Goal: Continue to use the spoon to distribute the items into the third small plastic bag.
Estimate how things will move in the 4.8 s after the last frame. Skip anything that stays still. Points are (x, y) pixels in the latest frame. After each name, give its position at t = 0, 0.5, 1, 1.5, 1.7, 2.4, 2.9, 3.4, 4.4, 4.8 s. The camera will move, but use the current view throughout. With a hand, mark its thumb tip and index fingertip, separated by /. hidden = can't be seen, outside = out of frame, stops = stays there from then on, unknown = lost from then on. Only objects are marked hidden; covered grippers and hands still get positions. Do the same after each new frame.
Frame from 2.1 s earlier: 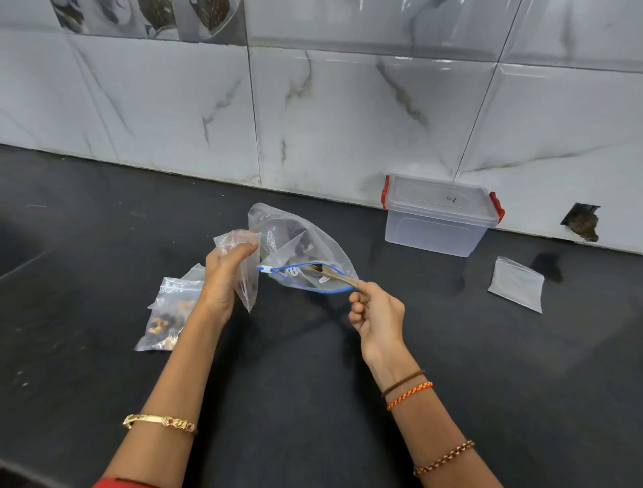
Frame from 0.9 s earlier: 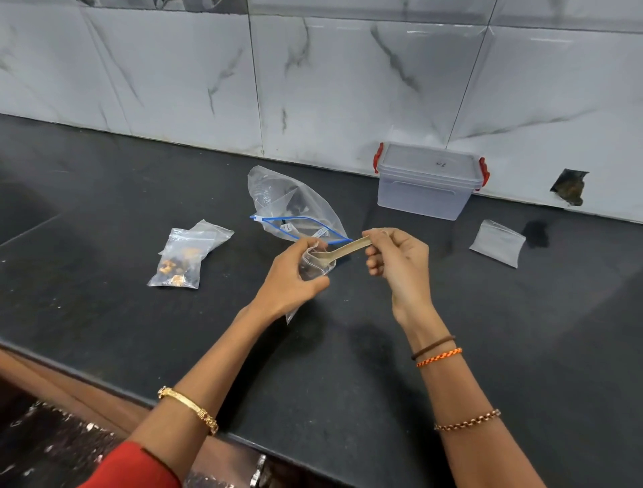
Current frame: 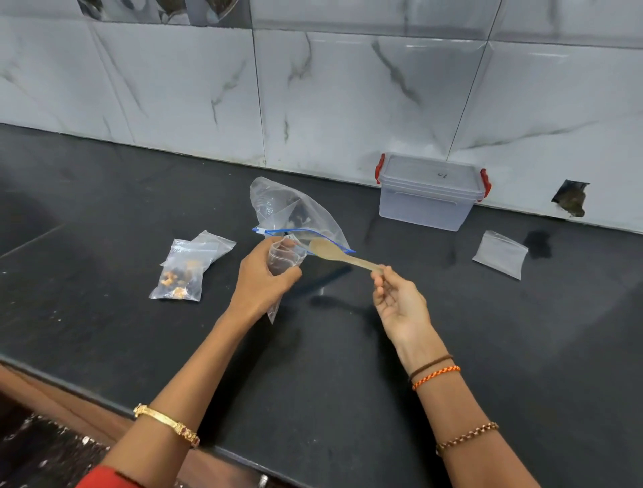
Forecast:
beige spoon: (351, 261) (313, 242) (306, 219) (306, 222) (305, 221) (299, 229) (300, 224) (344, 235) (368, 255) (361, 260)
large clear bag with blue zipper: (297, 215) (297, 215) (290, 217) (294, 213) (293, 214) (285, 219) (289, 213) (304, 216) stops
small clear zip bag: (283, 269) (270, 264) (262, 262) (247, 229) (257, 226) (252, 224) (254, 223) (259, 237) (329, 281) (327, 280)
left hand: (297, 270)/(297, 244) (289, 255)/(287, 239) (282, 253)/(282, 238) (263, 216)/(262, 211) (266, 216)/(265, 218) (263, 213)/(262, 215) (265, 212)/(265, 214) (272, 225)/(267, 207) (345, 281)/(349, 254) (347, 277)/(347, 256)
right hand: (381, 270)/(377, 268) (319, 246)/(317, 246) (309, 261)/(309, 225) (307, 231)/(306, 230) (311, 234)/(310, 235) (311, 242)/(305, 239) (313, 224)/(308, 222) (362, 235)/(358, 234) (386, 238)/(382, 242) (384, 249)/(375, 241)

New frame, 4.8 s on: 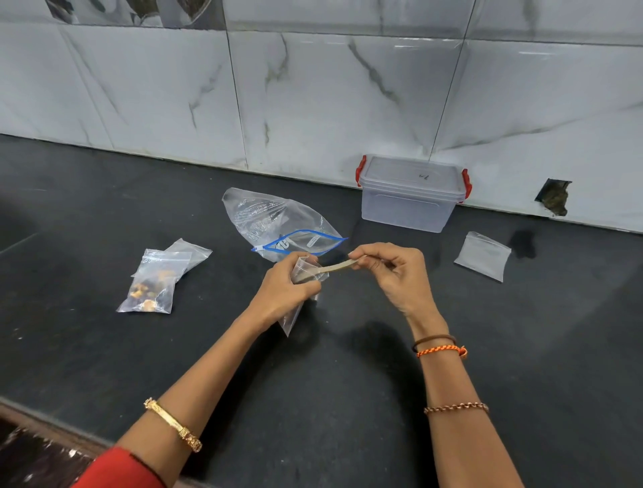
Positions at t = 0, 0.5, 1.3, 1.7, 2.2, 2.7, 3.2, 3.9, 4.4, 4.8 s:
beige spoon: (336, 267) (375, 233) (392, 275) stops
small clear zip bag: (301, 288) (294, 282) (322, 259) (313, 263) (302, 253) (328, 282) (326, 289) stops
left hand: (322, 284)/(323, 263) (312, 274)/(314, 251) (346, 245)/(330, 225) (324, 227)/(317, 225) (287, 238)/(294, 246) (324, 255)/(327, 261) (328, 262)/(330, 264) (322, 263)/(322, 266) (326, 259)/(328, 263) (326, 260)/(325, 261)
right hand: (358, 255)/(348, 247) (416, 234)/(413, 233) (402, 239)/(407, 229) (317, 267)/(313, 263) (359, 253)/(348, 256) (339, 258)/(337, 267) (331, 265)/(328, 265) (331, 267)/(337, 283) (338, 257)/(331, 267) (344, 252)/(342, 276)

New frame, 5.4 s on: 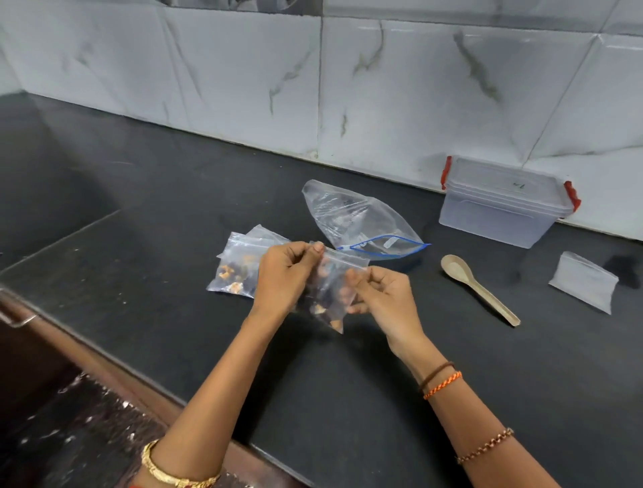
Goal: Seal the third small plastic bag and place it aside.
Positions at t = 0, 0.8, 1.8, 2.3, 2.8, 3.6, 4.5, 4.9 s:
small clear zip bag: (332, 287) (245, 272) hidden hidden (238, 274) stops
small clear zip bag: (584, 282) (584, 282) (567, 284) (546, 274) (457, 300) (422, 285) (420, 296) (420, 302)
left hand: (319, 242)/(317, 274) (232, 231)/(222, 227) (573, 277)/(561, 264) (570, 260)/(547, 249) (473, 279)/(465, 287) (455, 306)/(430, 257) (466, 315)/(457, 271) (477, 342)/(454, 289)
right hand: (346, 268)/(342, 280) (263, 254)/(265, 273) (606, 270)/(615, 285) (588, 265)/(595, 269) (512, 280)/(497, 274) (451, 287)/(459, 278) (436, 289)/(426, 279) (432, 296)/(432, 275)

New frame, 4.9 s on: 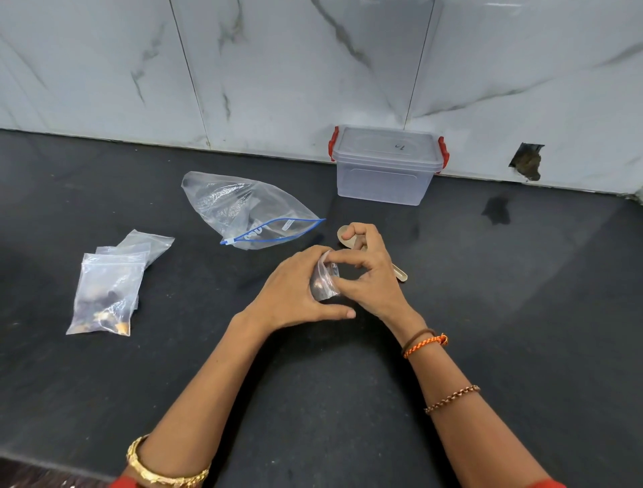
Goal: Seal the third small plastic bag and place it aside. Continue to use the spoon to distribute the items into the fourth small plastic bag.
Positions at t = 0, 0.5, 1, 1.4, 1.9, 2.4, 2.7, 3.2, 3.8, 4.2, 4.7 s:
beige spoon: (373, 254) (373, 254) (373, 254) (373, 254) (373, 254) (373, 254) (373, 254) (373, 254) (376, 254) (349, 179) (278, 222)
large clear bag with blue zipper: (247, 209) (247, 209) (248, 206) (243, 204) (233, 205) (231, 205) (245, 191) (247, 208) (251, 207) (246, 196) (237, 207)
small clear zip bag: (323, 278) (292, 260) (256, 256) (237, 237) (226, 247) (238, 241) (231, 219) (216, 242) (219, 247) (212, 231) (219, 251)
left hand: (358, 308)/(342, 260) (326, 277)/(309, 258) (280, 262)/(250, 248) (259, 236)/(232, 222) (252, 250)/(233, 234) (265, 244)/(248, 229) (252, 218)/(234, 204) (242, 232)/(220, 227) (248, 233)/(223, 229) (239, 213)/(213, 214) (250, 240)/(231, 226)
right hand: (319, 272)/(317, 251) (315, 263)/(308, 250) (310, 232)/(294, 229) (318, 231)/(302, 234) (280, 228)/(271, 229) (263, 248)/(254, 183) (285, 217)/(270, 148) (314, 221)/(304, 205) (379, 254)/(385, 255) (366, 192)/(361, 181) (290, 246)/(286, 235)

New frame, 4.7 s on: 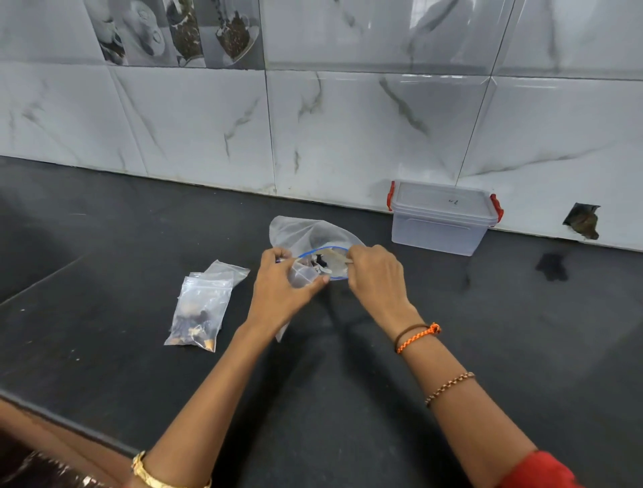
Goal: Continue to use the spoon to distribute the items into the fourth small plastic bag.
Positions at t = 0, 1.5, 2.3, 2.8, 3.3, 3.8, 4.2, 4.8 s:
beige spoon: (347, 262) (316, 256) (332, 254) (351, 277) (379, 269) (364, 292) (378, 286) (333, 262)
small clear zip bag: (296, 284) (281, 239) (271, 254) (270, 274) (310, 298) (325, 298) (285, 294) (268, 265)
left hand: (325, 275)/(307, 262) (296, 225)/(299, 233) (288, 226)/(286, 233) (288, 249)/(283, 242) (339, 299)/(319, 269) (348, 301)/(337, 271) (314, 285)/(300, 267) (281, 247)/(281, 249)
right hand: (356, 284)/(354, 274) (321, 265)/(323, 266) (337, 259)/(334, 266) (365, 284)/(362, 290) (412, 269)/(410, 273) (381, 281)/(371, 280) (404, 287)/(399, 290) (333, 271)/(336, 285)

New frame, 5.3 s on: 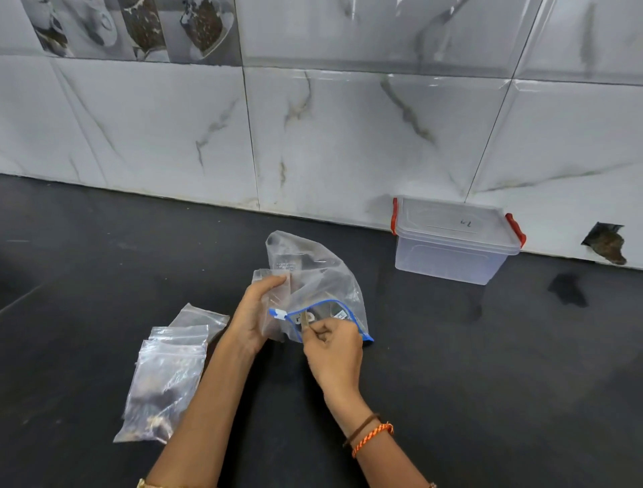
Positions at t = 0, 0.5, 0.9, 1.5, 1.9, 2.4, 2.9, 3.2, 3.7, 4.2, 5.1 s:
beige spoon: (304, 317) (330, 323) (337, 326) (324, 327) (360, 342) (379, 344) (357, 369) (380, 342) (332, 311) (317, 289) (304, 287)
large clear bag with blue zipper: (316, 284) (305, 289) (310, 291) (313, 287) (313, 290) (313, 290) (313, 290) (313, 290) (313, 290) (297, 280) (306, 275)
small clear zip bag: (271, 300) (249, 302) (261, 326) (254, 322) (233, 350) (307, 369) (298, 364) (264, 338) (280, 325) (270, 329) (266, 270)
left hand: (288, 279)/(303, 284) (268, 275)/(275, 270) (268, 292)/(282, 290) (270, 286)/(286, 281) (252, 316)/(243, 300) (332, 385)/(312, 328) (327, 376)/(325, 333) (292, 336)/(289, 310) (302, 320)/(289, 304) (291, 313)/(287, 301) (288, 256)/(296, 254)
right hand: (307, 327)/(300, 340) (339, 335)/(336, 339) (346, 335)/(339, 349) (334, 340)/(330, 344) (381, 351)/(381, 355) (418, 327)/(412, 337) (406, 353)/(378, 349) (413, 343)/(408, 349) (338, 311)/(335, 318) (324, 317)/(327, 303) (304, 302)/(300, 300)

